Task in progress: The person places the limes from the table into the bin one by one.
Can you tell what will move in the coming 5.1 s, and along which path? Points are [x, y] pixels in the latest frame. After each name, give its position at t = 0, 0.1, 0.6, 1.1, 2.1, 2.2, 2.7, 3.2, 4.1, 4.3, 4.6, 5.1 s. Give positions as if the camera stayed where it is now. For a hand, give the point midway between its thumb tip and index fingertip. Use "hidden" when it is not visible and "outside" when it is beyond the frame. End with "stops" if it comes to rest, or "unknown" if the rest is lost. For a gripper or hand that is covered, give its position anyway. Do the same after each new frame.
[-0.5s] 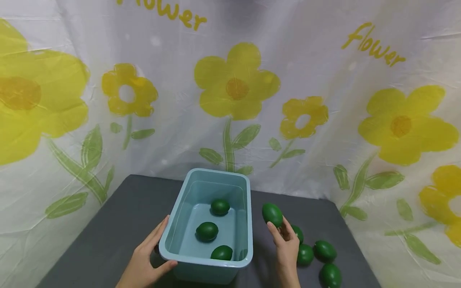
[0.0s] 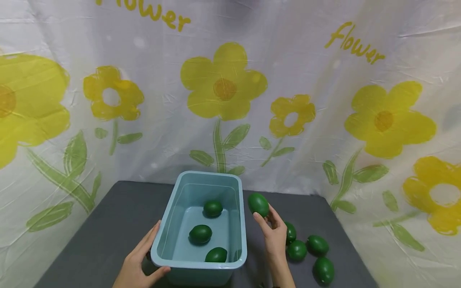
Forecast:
green lime: [259, 205] [257, 203] [246, 201] [237, 206] [203, 223] stops
right hand: [256, 206] [254, 204] [244, 203] [234, 204] [232, 206] [232, 206] [236, 208] [245, 211] [266, 227] [273, 232] [281, 237] [291, 250]

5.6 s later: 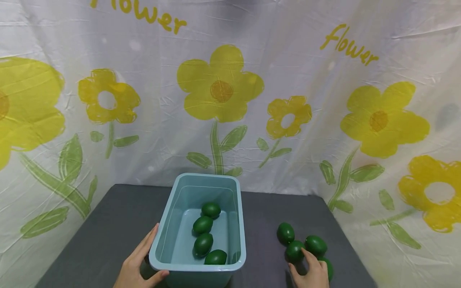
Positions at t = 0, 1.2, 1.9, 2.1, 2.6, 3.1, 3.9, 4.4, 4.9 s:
green lime: [295, 252] [293, 249] [296, 246] [296, 244] [295, 243] [284, 238] [268, 221] [258, 214] [249, 208]
right hand: [292, 257] [290, 248] [291, 245] [292, 244] [292, 241] [282, 235] [267, 218] [258, 211] [250, 207]

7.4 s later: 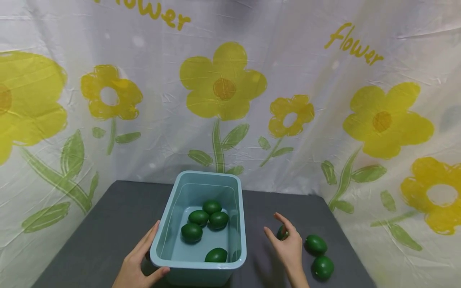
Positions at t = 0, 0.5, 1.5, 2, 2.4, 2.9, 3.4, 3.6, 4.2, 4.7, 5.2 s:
green lime: [283, 233] [283, 233] [283, 233] [287, 235] [286, 234] [285, 233] [284, 227] [281, 227] [274, 226] [269, 225] [264, 223]
right hand: [265, 220] [276, 224] [283, 237] [283, 236] [282, 233] [282, 231] [279, 227] [276, 226] [269, 223] [265, 222] [260, 221]

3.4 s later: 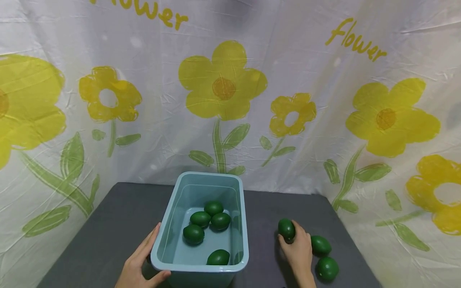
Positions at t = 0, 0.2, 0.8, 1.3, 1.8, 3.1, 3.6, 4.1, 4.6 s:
green lime: [286, 229] [283, 228] [276, 227] [271, 226] [265, 224] [261, 216] [250, 212] [233, 213] [217, 247]
right hand: [281, 227] [279, 226] [271, 224] [267, 223] [262, 222] [256, 212] [245, 209] [229, 210] [231, 209]

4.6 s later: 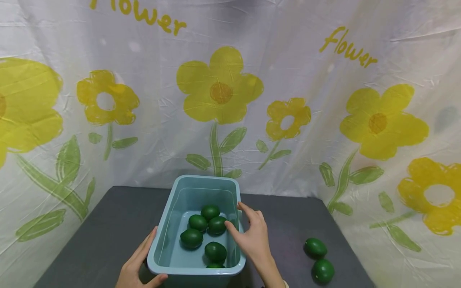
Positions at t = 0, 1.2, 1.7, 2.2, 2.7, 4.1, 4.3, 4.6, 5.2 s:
green lime: [323, 270] [323, 270] [323, 270] [323, 270] [323, 270] [322, 271] [322, 272] [322, 271] [316, 263]
right hand: [228, 212] [247, 220] [258, 231] [276, 243] [296, 254] [318, 269] [319, 270] [318, 269] [312, 262]

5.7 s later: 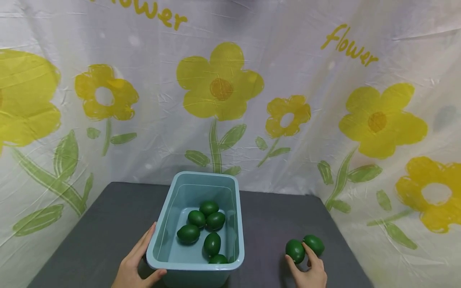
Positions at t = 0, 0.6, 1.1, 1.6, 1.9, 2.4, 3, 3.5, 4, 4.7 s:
green lime: [295, 250] [278, 240] [271, 227] [267, 219] [261, 216] [244, 207] [232, 206] [225, 204] [210, 236] [210, 236]
right hand: [291, 249] [274, 236] [268, 224] [263, 215] [258, 211] [241, 204] [228, 202] [219, 201] [223, 203] [245, 211]

